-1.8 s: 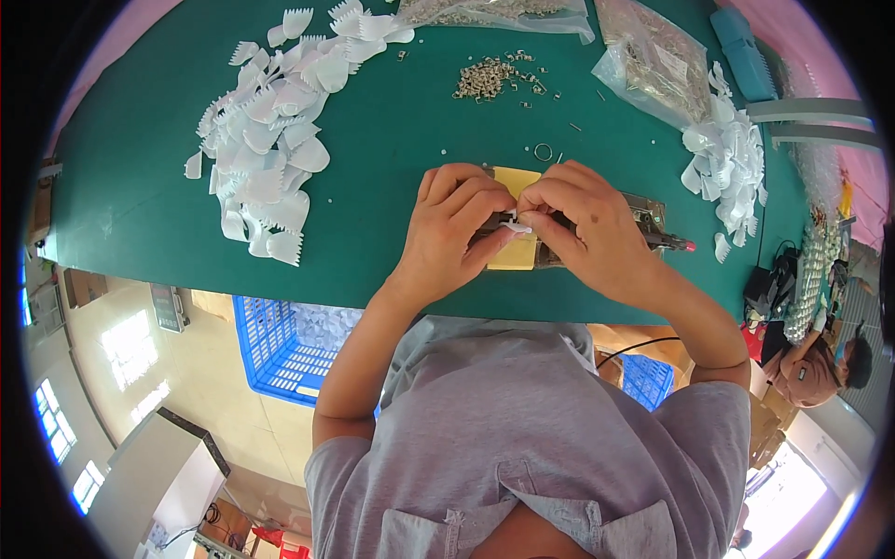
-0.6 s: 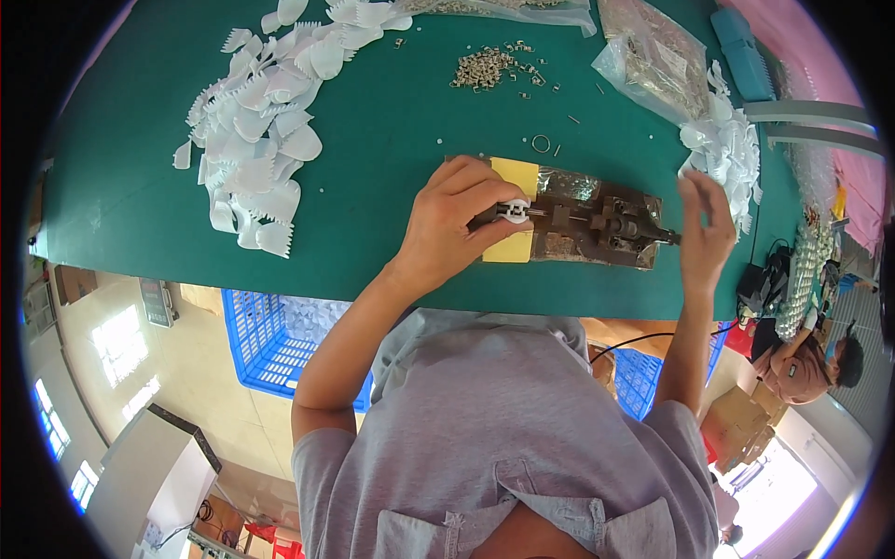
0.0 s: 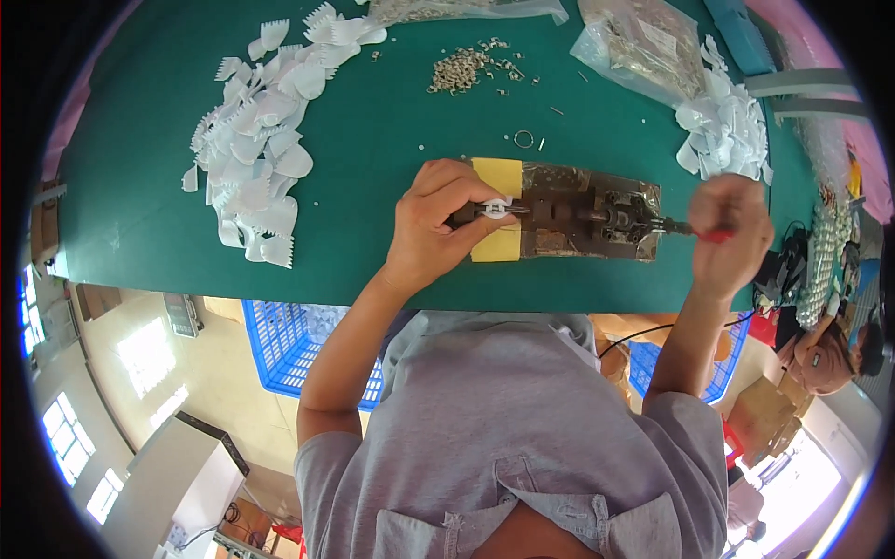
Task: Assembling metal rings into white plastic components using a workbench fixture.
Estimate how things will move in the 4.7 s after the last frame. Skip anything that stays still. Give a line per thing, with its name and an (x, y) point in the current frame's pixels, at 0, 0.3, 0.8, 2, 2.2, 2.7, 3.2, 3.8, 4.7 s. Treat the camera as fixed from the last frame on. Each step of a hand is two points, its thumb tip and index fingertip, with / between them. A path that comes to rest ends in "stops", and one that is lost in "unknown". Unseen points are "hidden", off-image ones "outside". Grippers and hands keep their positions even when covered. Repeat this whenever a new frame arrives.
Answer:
red-handled fixture lever: (710, 232) (699, 231) (692, 229) (683, 230) stops
white plastic claw clip: (496, 208) (464, 240) hidden hidden hidden hidden hidden hidden hidden
white plastic clip half: (292, 161) (292, 161) (298, 154) (509, 232) (505, 228) (499, 218) stops
white plastic clip half: hidden hidden hidden (668, 138) (565, 144) (497, 202) (493, 201) (496, 201) (504, 203)
left hand: (509, 222)/(493, 203) (481, 249)/(464, 232) (291, 181)/(321, 152) (482, 246)/(500, 222) (481, 249)/(493, 217) (483, 224)/(491, 163) (482, 224)/(491, 165) (486, 224)/(498, 178) (497, 225)/(494, 199)
right hand: (759, 204)/(722, 206) (729, 204)/(710, 205) (717, 199)/(701, 198) (670, 153)/(667, 131) (591, 150)/(574, 124) (513, 209)/(514, 200) (515, 205)/(517, 201) (523, 207)/(522, 201) (552, 144)/(561, 140)

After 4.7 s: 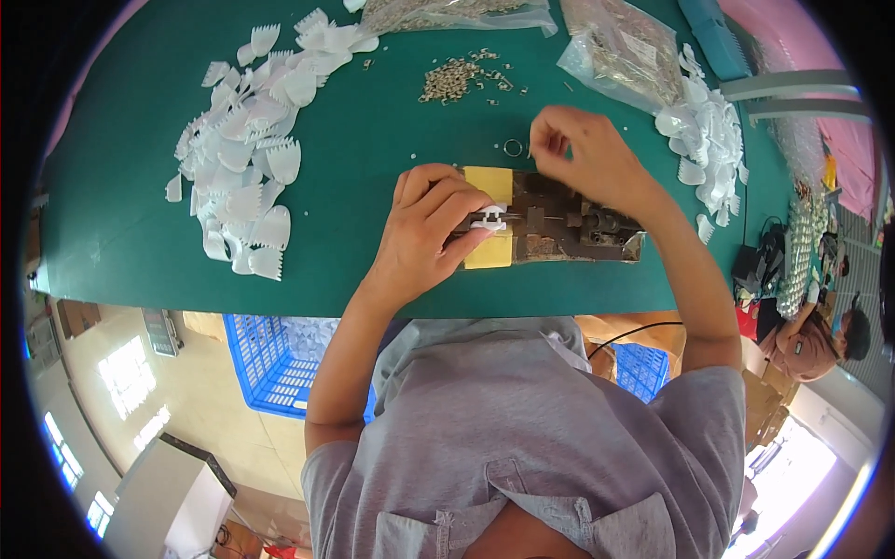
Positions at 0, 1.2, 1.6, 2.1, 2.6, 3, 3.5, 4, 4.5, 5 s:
thin metal pin: (531, 152) (531, 152) (531, 152) (531, 152) (531, 152) (531, 152) (531, 154) (522, 173) (508, 216) (509, 216)
thin metal pin: hidden (519, 115) (497, 212) (492, 215) hidden hidden hidden hidden hidden hidden
right hand: (536, 152)/(545, 148) (525, 112)/(530, 110) (507, 212)/(514, 208) (502, 222)/(508, 215) (504, 209)/(510, 206) (546, 171)/(546, 164) (543, 155)/(541, 146) (545, 178)/(536, 168) (519, 223)/(515, 215) (518, 222)/(517, 209)

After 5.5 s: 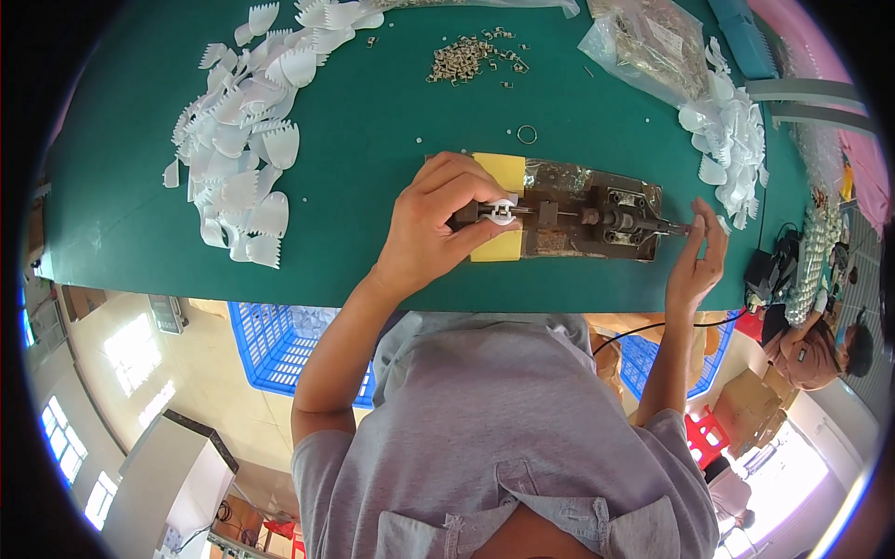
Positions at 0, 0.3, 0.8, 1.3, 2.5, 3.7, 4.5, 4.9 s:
white plastic clip half: (281, 145) (281, 145) (281, 145) (281, 145) (281, 145) (490, 246) (496, 218) (501, 216)
white plastic clip half: hidden hidden hidden hidden hidden (717, 187) (486, 194) (496, 195)
left hand: (508, 225)/(496, 202) (505, 225)/(492, 202) (499, 222)/(498, 201) (501, 224)/(492, 203) (506, 219)/(499, 203) (451, 255)/(473, 243) (476, 215)/(476, 175) (480, 223)/(473, 164)
right hand: (699, 219)/(697, 202) (696, 209)/(684, 201) (693, 209)/(680, 201) (695, 210)/(682, 207) (765, 214)/(741, 250) (707, 174)/(724, 181) (511, 185)/(508, 174) (521, 223)/(510, 205)

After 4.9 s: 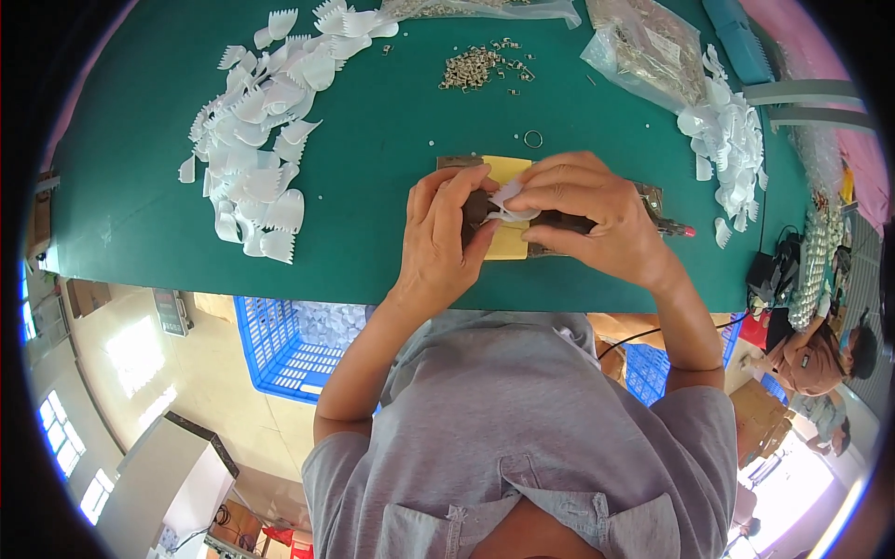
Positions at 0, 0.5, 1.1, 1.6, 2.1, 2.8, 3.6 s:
right hand: (529, 221)/(519, 203) (511, 198)/(498, 174) (518, 225)/(525, 194) (524, 204)/(521, 195) (517, 217)/(513, 194) (517, 227)/(514, 195) (527, 215)/(526, 196)

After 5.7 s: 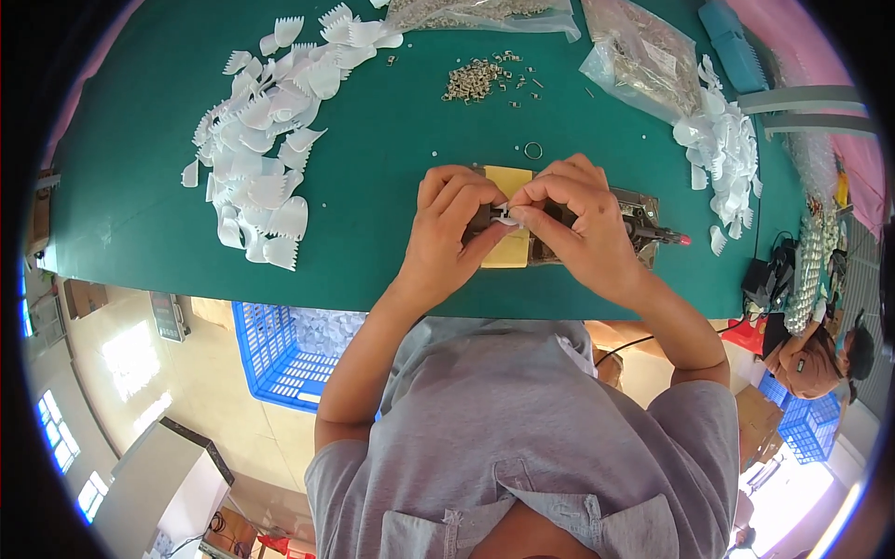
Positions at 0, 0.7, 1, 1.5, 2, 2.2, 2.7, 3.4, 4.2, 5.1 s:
red-handled fixture lever: (678, 239) (678, 239) hidden hidden hidden hidden hidden hidden (693, 240) (698, 241)
white plastic clip half: (506, 219) (508, 217) (506, 218) (504, 222) (503, 218) (502, 222) (504, 219) (503, 223) (498, 222) (327, 330)
white plastic clip half: (503, 205) (505, 201) (506, 204) (503, 209) (505, 205) (503, 208) (506, 206) (503, 209) (501, 211) (328, 323)
left hand: (499, 225)/(496, 203) (504, 220)/(498, 201) (507, 223)/(499, 201) (506, 228)/(499, 207) (501, 226)/(496, 203) (500, 229)/(495, 207) (503, 227)/(499, 205) (500, 230)/(498, 207) (511, 231)/(498, 210) (290, 278)/(279, 254)
right hand: (518, 214)/(521, 210) (507, 210)/(514, 195) (525, 174)/(528, 168) (530, 93)/(523, 85) (582, 124)/(577, 116) (560, 104)/(558, 100) (546, 150)/(556, 143) (586, 212)/(593, 183) (741, 216)/(707, 212) (737, 217)/(728, 215)

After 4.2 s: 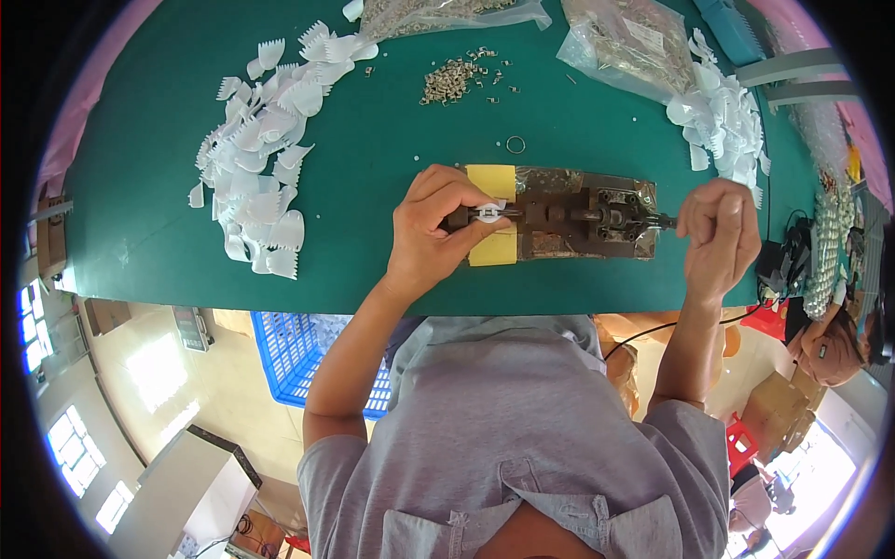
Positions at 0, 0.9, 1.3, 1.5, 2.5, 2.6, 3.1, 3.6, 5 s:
white plastic clip half: (488, 218) (328, 332) hidden hidden hidden hidden hidden hidden hidden
white plastic clip half: (491, 207) (329, 326) hidden hidden hidden hidden hidden hidden hidden
white plastic clip half: hidden hidden (306, 135) (289, 142) (515, 266) (492, 263) (498, 229) (489, 219) (489, 219)
white plastic clip half: hidden hidden hidden hidden (641, 157) (596, 155) (492, 191) (487, 204) (488, 206)
left hand: (501, 226)/(485, 206) (291, 284)/(279, 263) (305, 141)/(291, 135) (291, 146)/(278, 128) (498, 275)/(504, 267) (477, 272)/(482, 263) (475, 247)/(485, 216) (471, 224)/(467, 155) (485, 224)/(486, 205)
right hand: (742, 195)/(705, 193) (744, 198)/(733, 196) (718, 209)/(708, 204) (709, 184)/(706, 181) (654, 146)/(641, 122) (611, 141)/(604, 106) (514, 192)/(498, 174) (506, 219)/(501, 202) (602, 81)/(601, 74)

